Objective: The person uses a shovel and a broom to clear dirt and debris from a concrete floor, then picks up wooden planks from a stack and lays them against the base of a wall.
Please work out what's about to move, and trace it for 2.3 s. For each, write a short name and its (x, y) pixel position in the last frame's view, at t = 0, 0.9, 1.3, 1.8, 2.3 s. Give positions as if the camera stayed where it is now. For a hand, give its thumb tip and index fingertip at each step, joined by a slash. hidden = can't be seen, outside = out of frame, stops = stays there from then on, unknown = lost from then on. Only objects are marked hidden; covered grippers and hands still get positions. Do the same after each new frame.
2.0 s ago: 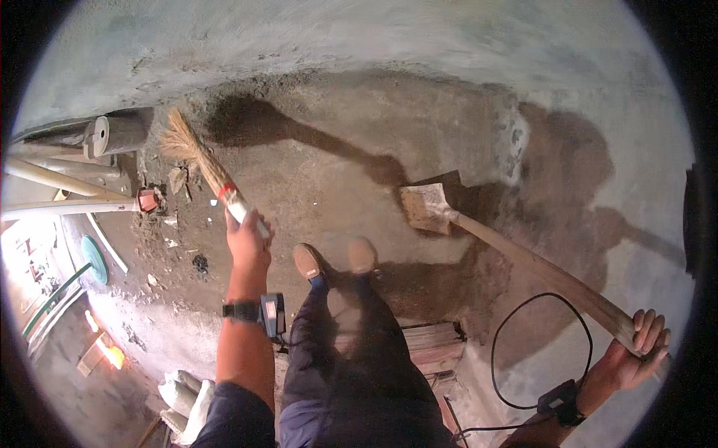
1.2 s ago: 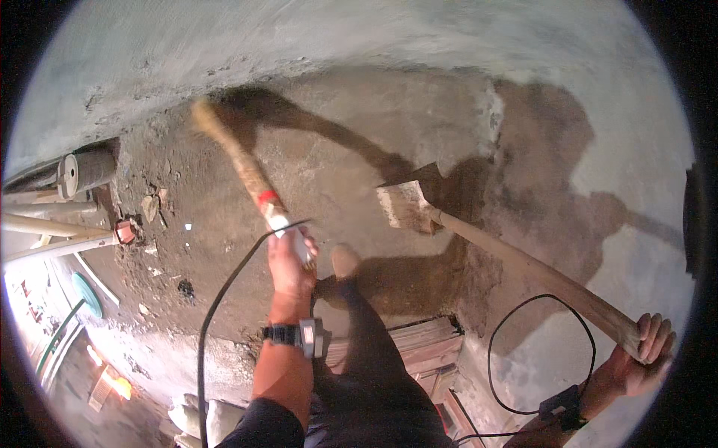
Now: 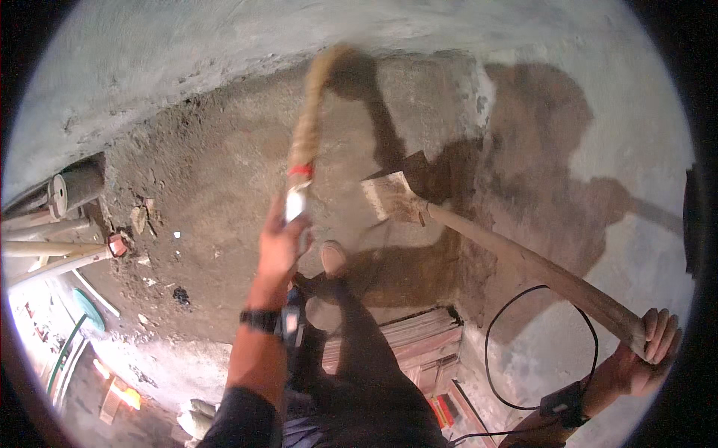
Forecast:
straw hand broom: (305, 143) (219, 200) (325, 199) (446, 143) (342, 168)
wooden-handled shovel: (505, 250) (518, 253) (525, 258) (517, 267) (520, 269)
left hand: (304, 217)/(290, 193) (248, 308)/(231, 279) (301, 301)/(298, 276) (423, 206)/(422, 181) (373, 231)/(369, 221)

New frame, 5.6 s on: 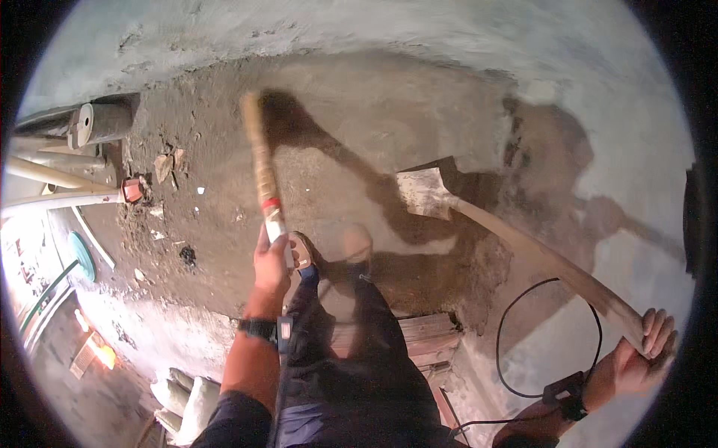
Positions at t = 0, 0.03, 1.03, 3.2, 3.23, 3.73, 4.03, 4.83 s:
straw hand broom: (265, 174) (255, 178) (245, 268) (259, 224) (269, 231) (283, 204) (391, 242) (298, 205)
wooden-handled shovel: (522, 244) (523, 245) (385, 283) (102, 211) (101, 209) (98, 214) (98, 224) (98, 228)
left hand: (293, 238)/(287, 223) (289, 242)/(282, 226) (261, 323)/(252, 305) (322, 195)/(319, 201) (336, 198)/(332, 211) (351, 166)/(345, 176) (404, 187)/(409, 194) (370, 174)/(360, 186)

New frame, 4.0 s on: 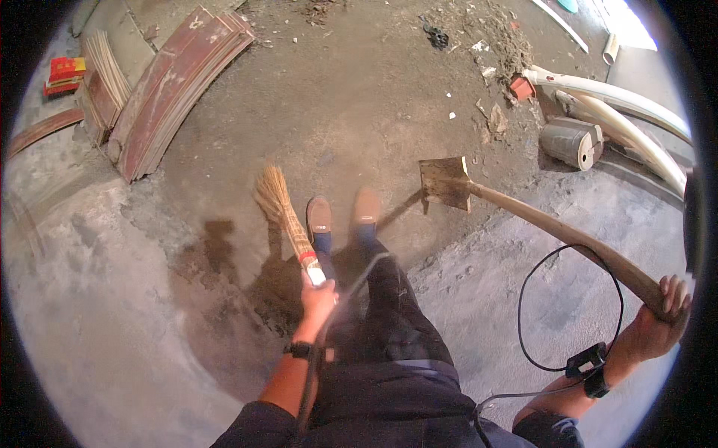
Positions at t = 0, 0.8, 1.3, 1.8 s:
straw hand broom: (294, 227) (386, 208) (237, 196) (261, 209)
wooden-handled shovel: (555, 227) (556, 227) (583, 246) (582, 251)
left hand: (337, 282)/(322, 270) (367, 280)/(360, 259) (261, 272)/(244, 250) (284, 264)/(276, 257)

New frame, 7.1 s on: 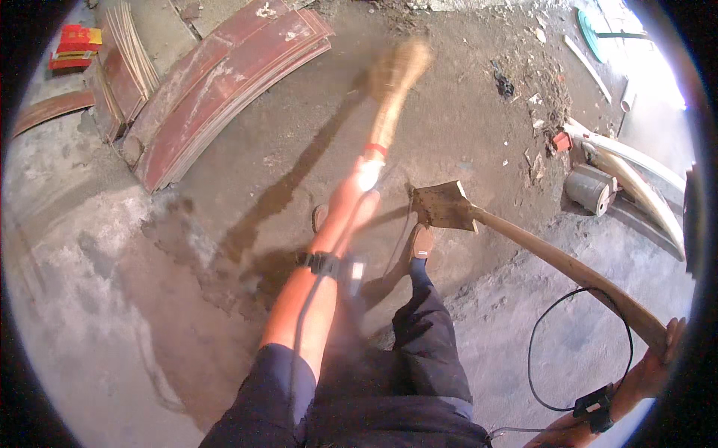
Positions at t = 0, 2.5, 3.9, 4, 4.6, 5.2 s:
straw hand broom: (388, 116) (336, 169) (501, 182) (513, 186) (516, 221) (571, 120)
wooden-handled shovel: hidden (560, 260) (602, 292) (599, 290) (582, 266) (582, 266)
left hand: (370, 193)/(358, 162) (366, 233)/(343, 213) (482, 243)/(460, 203) (494, 244)/(472, 204) (497, 275)/(483, 238) (540, 180)/(513, 123)

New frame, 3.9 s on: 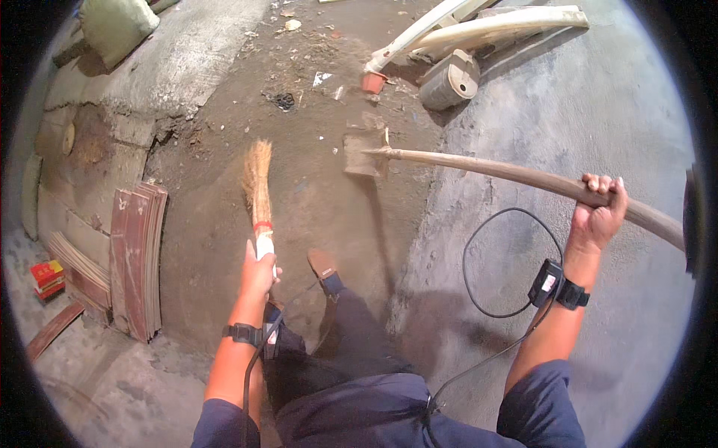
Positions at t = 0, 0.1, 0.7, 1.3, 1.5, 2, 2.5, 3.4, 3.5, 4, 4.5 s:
straw hand broom: (261, 204) (271, 197) (307, 213) (250, 124) (206, 46) (178, 62) stops
wooden-handled shovel: (499, 169) (500, 168) (477, 160) (477, 160) (477, 160) (477, 160) (477, 160) hidden hidden hidden hidden
left hand: (272, 257)/(250, 241) (281, 251)/(258, 234) (319, 266)/(294, 247) (226, 201)/(195, 188) (174, 214)/(156, 210) (262, 386)/(263, 380) (263, 392)/(268, 388) (276, 369)/(289, 363) (276, 367)/(289, 361) (291, 384)/(308, 379) (228, 317)/(231, 314)
right hand: (619, 181)/(614, 191) (611, 169)/(606, 176) (551, 181)/(551, 178) (419, 253)/(424, 237) (384, 285)/(383, 272) (354, 343)/(364, 326) (279, 336)/(287, 323) (237, 278)/(244, 264) (248, 271)/(253, 255) (264, 246)/(276, 237) (156, 226)/(161, 220)

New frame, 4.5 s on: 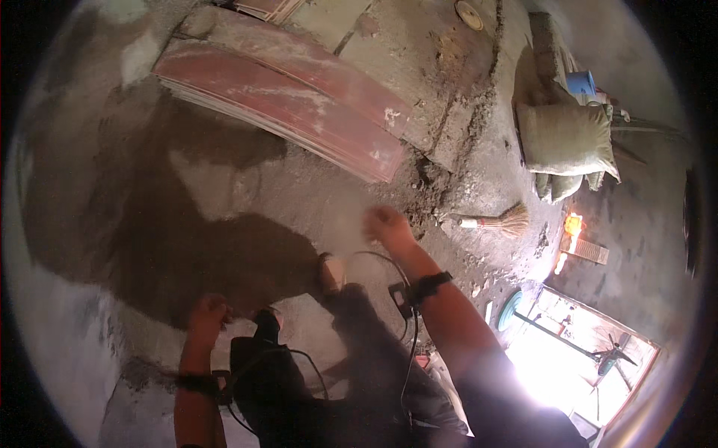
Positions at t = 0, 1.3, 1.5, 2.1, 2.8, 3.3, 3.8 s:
long reddish-brown plank: (286, 103) (286, 103) (282, 86) (281, 80) (293, 86) (276, 145) (244, 125)
left hand: (224, 307)/(223, 301) (210, 214)/(209, 207) (202, 226)/(201, 219) (202, 232)/(200, 224) (216, 212)/(216, 208) (232, 142)/(256, 143) (253, 169)/(263, 169)
right hand: (366, 215)/(366, 213) (392, 149)/(394, 152) (393, 144)/(394, 149) (390, 148)/(391, 153) (430, 151)/(420, 148) (426, 225)/(411, 214) (467, 199)/(481, 180)

